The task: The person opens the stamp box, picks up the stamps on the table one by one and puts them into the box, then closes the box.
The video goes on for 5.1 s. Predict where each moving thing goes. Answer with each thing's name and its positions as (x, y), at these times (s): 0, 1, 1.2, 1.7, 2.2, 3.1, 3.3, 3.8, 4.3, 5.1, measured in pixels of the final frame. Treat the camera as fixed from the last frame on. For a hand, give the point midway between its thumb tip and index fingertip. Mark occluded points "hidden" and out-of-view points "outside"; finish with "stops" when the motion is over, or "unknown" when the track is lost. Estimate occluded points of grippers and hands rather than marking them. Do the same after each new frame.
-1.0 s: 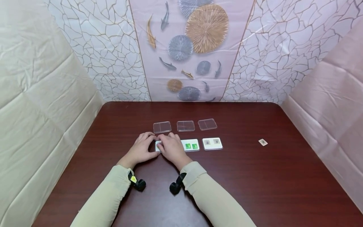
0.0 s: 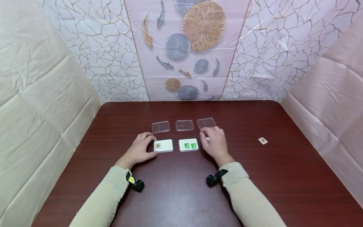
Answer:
small beige stamp: (263, 141) (263, 140) (262, 140) (262, 140) (263, 138) (211, 136) (200, 138) (175, 142) (167, 145) (166, 146)
right hand: (205, 132) (266, 138) (264, 139) (264, 140) (266, 134) (216, 135) (205, 136) (179, 140) (171, 142) (171, 136)

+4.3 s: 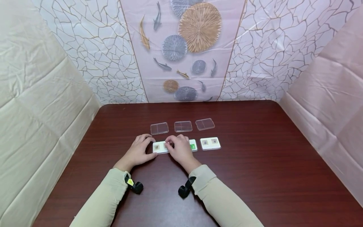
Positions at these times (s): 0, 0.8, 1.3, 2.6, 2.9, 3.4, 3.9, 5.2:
clear plastic box lid: (159, 129) (159, 129) (159, 129) (163, 135) (161, 143) (160, 146) stops
right hand: (169, 143) (170, 137) (168, 128) (170, 136) (169, 142) (168, 144) stops

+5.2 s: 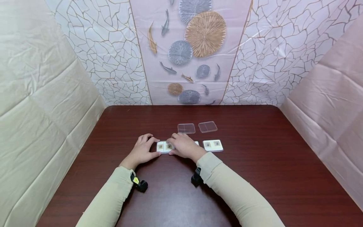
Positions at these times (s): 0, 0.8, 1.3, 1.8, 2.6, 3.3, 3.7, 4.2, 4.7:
clear plastic box lid: (187, 129) (186, 129) (187, 133) (189, 145) (189, 148) (190, 148) (190, 148) (194, 148) (194, 148)
left hand: (164, 146) (181, 145) (184, 147) (185, 147) (184, 147) (187, 148) (187, 147) (195, 147) (203, 147)
right hand: (172, 147) (187, 129) (188, 133) (191, 142) (191, 148) (190, 149) (191, 148) (209, 125) (210, 127)

